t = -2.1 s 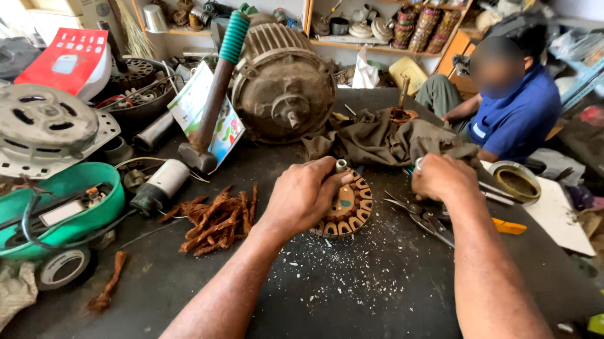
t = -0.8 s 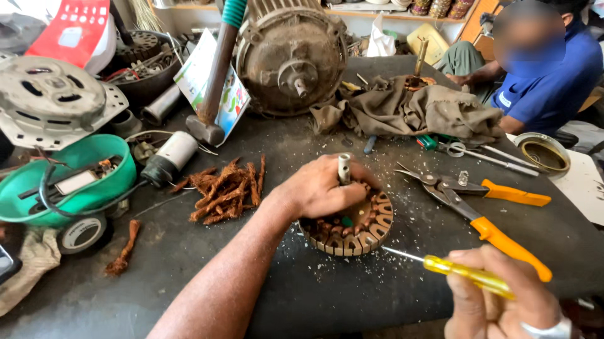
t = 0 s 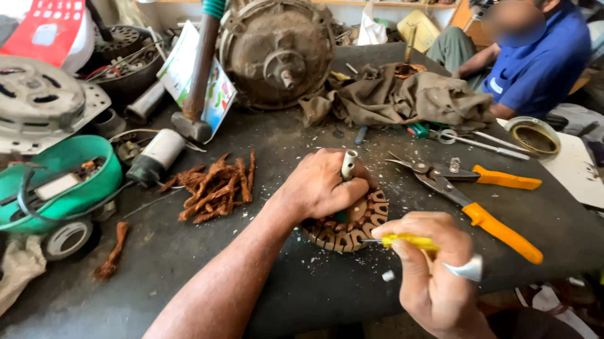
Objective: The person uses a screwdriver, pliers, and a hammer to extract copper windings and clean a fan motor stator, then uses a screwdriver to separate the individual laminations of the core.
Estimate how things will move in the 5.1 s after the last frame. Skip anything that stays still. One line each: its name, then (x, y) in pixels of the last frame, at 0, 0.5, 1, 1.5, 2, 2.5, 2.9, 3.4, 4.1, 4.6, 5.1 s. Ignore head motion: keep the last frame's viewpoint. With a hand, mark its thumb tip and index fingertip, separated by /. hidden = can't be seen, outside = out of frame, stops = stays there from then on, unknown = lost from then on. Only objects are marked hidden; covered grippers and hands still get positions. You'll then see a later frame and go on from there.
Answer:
round fan motor stator with shaft: (345, 212) (349, 214) (350, 216) (348, 218) (341, 218) (337, 218) (340, 221) (340, 219) (340, 215) (356, 203) (369, 191)
yellow-handled screwdriver: (401, 242) (430, 238) (414, 244) (416, 253) (426, 239) (399, 206) (399, 206) (399, 206) (399, 206) (433, 245) (452, 250)
left hand: (359, 185)/(364, 186) (364, 190)/(370, 187) (363, 196)/(371, 191) (364, 200)/(372, 191) (350, 210)/(373, 190) (339, 216)/(371, 182) (346, 217)/(371, 185) (346, 219)/(373, 185) (346, 217)/(370, 176) (360, 211)/(380, 150) (342, 204)/(376, 144)
right hand: (409, 240)/(398, 231) (419, 235)/(436, 215) (430, 242)/(440, 229) (424, 248)/(430, 235) (431, 247)/(439, 237) (364, 277)/(369, 261) (357, 261)/(365, 252) (357, 265)/(362, 256) (399, 241)/(408, 220) (451, 266)/(468, 263) (445, 266)/(450, 256)

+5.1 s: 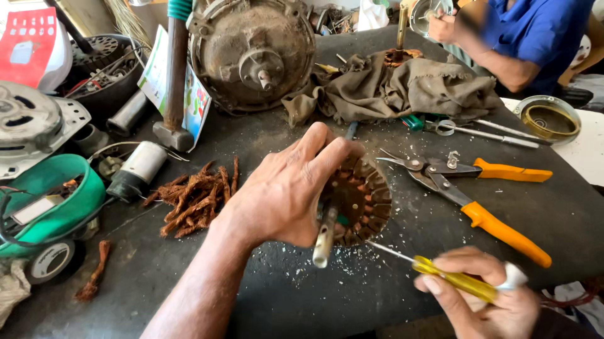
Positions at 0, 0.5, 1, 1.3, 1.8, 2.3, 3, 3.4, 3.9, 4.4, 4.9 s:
round fan motor stator with shaft: (347, 202) (343, 203) (338, 206) (340, 206) (330, 200) (330, 201) (323, 195) (326, 195) (325, 195) (329, 196) (324, 198)
yellow-handled screwdriver: (436, 270) (422, 249) (409, 248) (410, 254) (420, 260) (416, 258) (414, 261) (409, 255) (406, 259) (403, 267) (395, 266)
left hand: (320, 216)/(351, 150) (315, 219)/(351, 156) (317, 223)/(346, 161) (319, 219)/(344, 157) (320, 209)/(337, 148) (330, 209)/(339, 147) (323, 205)/(332, 140) (328, 201)/(337, 146) (328, 199)/(335, 144) (334, 200)/(330, 144) (337, 199)/(314, 151)
right hand: (440, 278)/(445, 267) (422, 246)/(469, 227) (420, 232)/(447, 207) (417, 240)/(452, 225) (412, 238)/(445, 225) (410, 239)/(442, 224) (420, 243)/(461, 233) (413, 245)/(456, 234) (408, 247)/(451, 241) (401, 251)/(446, 248) (388, 254)/(415, 258)

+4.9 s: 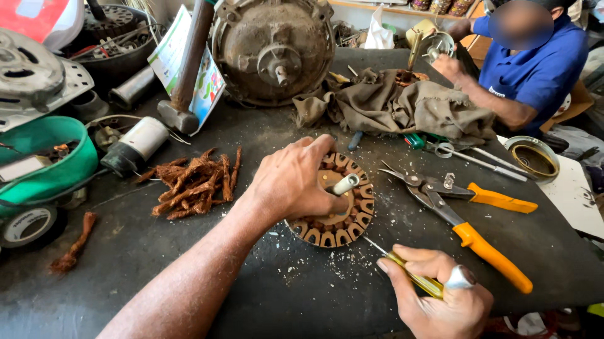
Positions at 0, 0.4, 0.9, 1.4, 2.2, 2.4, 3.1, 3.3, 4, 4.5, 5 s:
yellow-handled screwdriver: (406, 268) (406, 263) (399, 259) (392, 247) (388, 235) (397, 234) (409, 218) (410, 240) (382, 254) (389, 246) (397, 238)
left hand: (345, 202)/(327, 153) (343, 203)/(325, 152) (343, 203)/(328, 153) (348, 200)/(327, 154) (346, 199)/(318, 165) (347, 200)/(321, 166) (345, 200)/(321, 165) (342, 205)/(337, 156) (341, 203)/(329, 160) (342, 207)/(324, 168) (341, 203)/(329, 160)
right hand: (386, 262)/(413, 268) (397, 263)/(399, 243) (392, 260)/(394, 242) (394, 250)/(393, 237) (392, 237)/(388, 237) (396, 228)/(393, 225) (398, 211)/(392, 218) (413, 241)/(405, 230) (389, 267)/(380, 246) (377, 255)/(379, 257) (386, 242)/(375, 229)

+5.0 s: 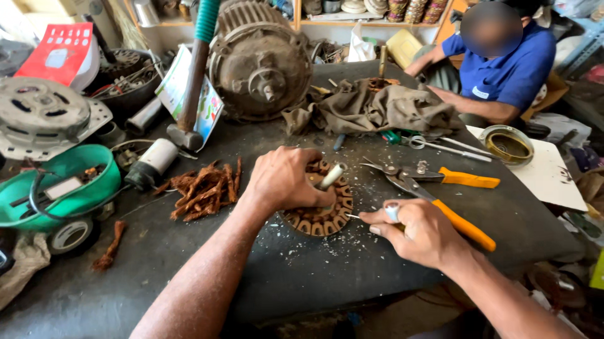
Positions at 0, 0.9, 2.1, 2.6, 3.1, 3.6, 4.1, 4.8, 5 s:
round fan motor stator with shaft: (316, 198) (319, 199) (318, 204) (335, 213) (331, 219) (326, 225) (322, 223) (321, 227) (319, 228)
yellow-handled screwdriver: (381, 221) (364, 226) (405, 226) stops
hammer with green grip: (196, 77) (196, 77) (196, 77) (186, 58) (223, 52) (492, 247) (440, 295) (426, 299) (416, 295)
left hand: (329, 195)/(316, 161) (331, 197)/(318, 163) (329, 204)/(329, 163) (346, 217)/(336, 197) (343, 200)/(344, 183) (345, 203)/(334, 185) (344, 203)/(326, 197) (342, 208)/(331, 200) (342, 210)/(334, 198)
right hand: (372, 225)/(361, 215) (365, 232)/(368, 229) (378, 180)/(385, 167) (206, 99)/(202, 96) (212, 79)/(227, 75) (487, 246)/(465, 223) (436, 307)/(431, 268) (428, 303)/(423, 273) (420, 305)/(407, 267)

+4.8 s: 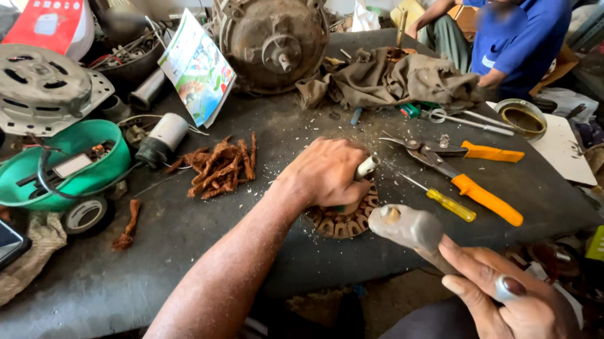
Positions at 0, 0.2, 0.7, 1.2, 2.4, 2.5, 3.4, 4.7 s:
yellow-handled screwdriver: (440, 198) (440, 198) (440, 198) (440, 198) (440, 198) (440, 198) (405, 220) (379, 228)
hammer with green grip: (459, 273) (437, 269) (457, 270) (445, 283) (511, 170) (513, 153) (479, 159) (479, 159)
left hand: (363, 182)/(351, 174) (364, 184)/(355, 172) (363, 183)/(358, 163) (362, 183)/(354, 172) (362, 179)/(366, 162) (364, 181)/(372, 154) (363, 169)/(362, 143) (363, 173)/(362, 152)
right hand: (455, 276)/(453, 247) (439, 278)/(427, 242) (454, 276)/(446, 241) (442, 284)/(432, 255) (482, 174)/(479, 155) (476, 147)/(464, 132) (386, 223)/(381, 216) (385, 223)/(383, 224)

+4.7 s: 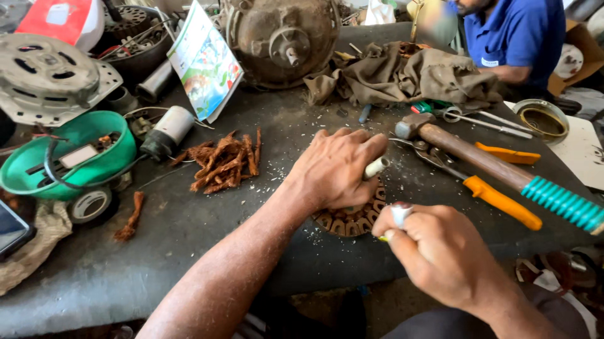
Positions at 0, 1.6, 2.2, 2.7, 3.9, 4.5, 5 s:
round fan motor stator with shaft: (348, 201) (345, 187) (341, 184) (344, 185) (344, 184) (361, 183) (372, 165)
yellow-handled screwdriver: (387, 237) hidden (454, 185) (427, 224) (425, 214) (468, 211) (492, 123)
left hand: (371, 177)/(370, 155) (362, 164)/(358, 154) (352, 185)/(358, 165) (355, 190)/(363, 169) (355, 187)/(364, 166) (370, 186)/(377, 127) (360, 174)/(377, 106)

